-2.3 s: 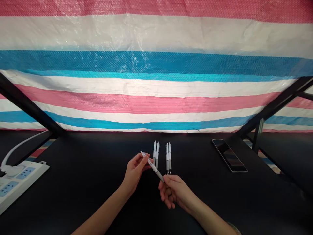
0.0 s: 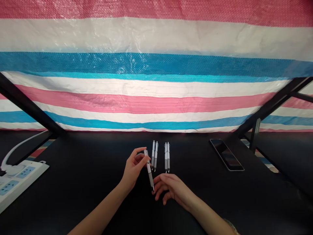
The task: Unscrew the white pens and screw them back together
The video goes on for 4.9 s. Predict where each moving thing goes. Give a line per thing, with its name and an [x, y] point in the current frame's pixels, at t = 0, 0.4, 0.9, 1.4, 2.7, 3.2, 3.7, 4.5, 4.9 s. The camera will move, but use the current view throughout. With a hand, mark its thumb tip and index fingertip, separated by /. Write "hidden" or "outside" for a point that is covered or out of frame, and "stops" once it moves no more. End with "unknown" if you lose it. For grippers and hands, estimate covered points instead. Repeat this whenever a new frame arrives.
white pen with grey grip: [149, 170] [151, 157] [154, 155] stops
white pen with grey grip: [166, 157] [166, 157] [166, 157] [166, 157] [168, 159] [157, 167] [154, 166] [153, 169] [154, 171]
left hand: [149, 156]/[147, 148] [153, 145]/[153, 136] [153, 160]/[158, 153] [146, 160]/[156, 154] [150, 160]/[154, 156] [155, 158]/[158, 158] [152, 157]/[154, 155] [154, 161]/[155, 161] [154, 161]/[157, 161]
right hand: [160, 173]/[154, 183] [158, 178]/[162, 191] [167, 178]/[159, 172] [170, 179]/[160, 173] [164, 177]/[162, 180] [163, 191]/[154, 192] [163, 174]/[161, 168] [158, 179]/[152, 189] [157, 186]/[155, 188]

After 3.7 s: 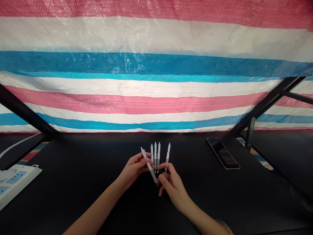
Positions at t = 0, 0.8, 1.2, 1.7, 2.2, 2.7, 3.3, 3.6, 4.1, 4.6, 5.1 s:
white pen with grey grip: [150, 167] [148, 170] [149, 172] [149, 172] [149, 172] [149, 171] [150, 170] [150, 170] [150, 169] [149, 167] [143, 161]
left hand: [148, 158]/[151, 156] [150, 161]/[152, 162] [151, 162]/[153, 161] [151, 161]/[154, 160] [151, 160]/[154, 160] [150, 160]/[153, 160] [150, 160]/[153, 159] [152, 160]/[152, 159] [151, 160]/[150, 160] [147, 157]/[148, 155] [138, 150]/[139, 148]
right hand: [160, 174]/[158, 169] [155, 180]/[149, 191] [153, 187]/[152, 189] [154, 186]/[153, 188] [154, 185]/[151, 189] [153, 184]/[151, 189] [153, 188]/[157, 186] [153, 190]/[159, 185] [153, 189]/[160, 184] [154, 185]/[159, 187] [154, 187]/[159, 188]

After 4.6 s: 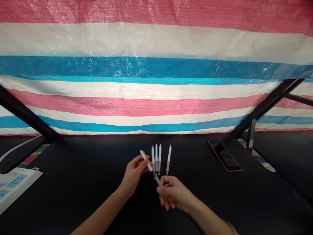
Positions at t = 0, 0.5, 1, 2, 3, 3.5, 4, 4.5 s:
white pen with grey grip: [152, 170] [146, 164] [154, 171] [152, 171] [153, 171] [151, 172] stops
left hand: [149, 159]/[150, 158] [140, 152]/[141, 151] [152, 162]/[153, 161] [148, 160]/[149, 159] [149, 160]/[152, 159] [150, 161]/[148, 151] stops
right hand: [156, 188]/[161, 190] [156, 190]/[161, 191] [157, 184]/[161, 188] [159, 178]/[159, 186] [158, 179]/[156, 193] [158, 183]/[153, 186] stops

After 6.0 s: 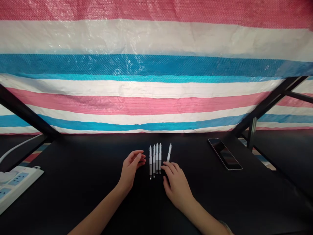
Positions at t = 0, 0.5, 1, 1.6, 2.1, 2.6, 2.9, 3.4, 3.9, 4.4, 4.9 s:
white pen with grey grip: [169, 155] [173, 160] [168, 161] [159, 165] [154, 170] [154, 172] [152, 172] stops
left hand: [142, 154]/[144, 152] [141, 153]/[143, 152] [145, 155]/[147, 152] [148, 157]/[148, 152] [147, 156]/[149, 156] [149, 159]/[147, 162] [147, 157]/[147, 158] stops
right hand: [168, 177]/[160, 168] [170, 176]/[161, 175] [174, 169]/[176, 169] [167, 170]/[172, 173] [159, 180]/[160, 177] [156, 184]/[155, 195] [159, 177]/[155, 190] [156, 186]/[158, 190] [157, 182]/[155, 191] stops

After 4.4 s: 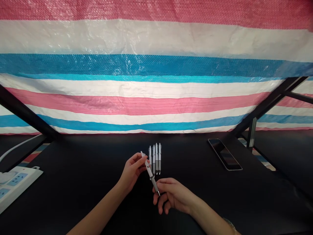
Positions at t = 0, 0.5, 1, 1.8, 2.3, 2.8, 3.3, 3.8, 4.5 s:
white pen with grey grip: [151, 174] [150, 174] [150, 173] [147, 170] [145, 166] [151, 173] [152, 173] [151, 172] [151, 170]
left hand: [147, 157]/[146, 159] [146, 157]/[146, 159] [146, 156]/[145, 158] [139, 152]/[139, 153] [134, 149]/[134, 150] [146, 155]/[145, 158] stops
right hand: [157, 184]/[155, 190] [157, 182]/[154, 189] [157, 184]/[153, 188] [156, 196]/[159, 191] [157, 196]/[160, 191] [157, 192]/[160, 189] [157, 183]/[156, 193] [157, 180]/[157, 188] [158, 178]/[156, 183]

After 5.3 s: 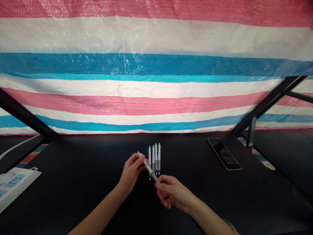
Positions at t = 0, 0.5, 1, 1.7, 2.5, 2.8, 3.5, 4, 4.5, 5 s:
white pen with grey grip: [151, 171] [151, 170] [152, 170] [148, 171] [147, 171] [147, 172] [146, 169] [149, 163] [145, 166] [149, 163]
left hand: [145, 157]/[144, 160] [145, 156]/[144, 160] [145, 157]/[146, 158] [148, 160]/[145, 147] [148, 159]/[145, 151] [148, 159]/[145, 151] [146, 157]/[142, 147] [143, 155]/[139, 145] [144, 157]/[144, 150] [149, 164]/[151, 158]
right hand: [157, 182]/[156, 186] [158, 177]/[156, 190] [158, 178]/[159, 193] [158, 177]/[152, 188] [157, 180]/[152, 188] [157, 181]/[152, 188] [158, 181]/[152, 188] [158, 181]/[153, 188] [159, 179]/[154, 184] [164, 172]/[161, 173]

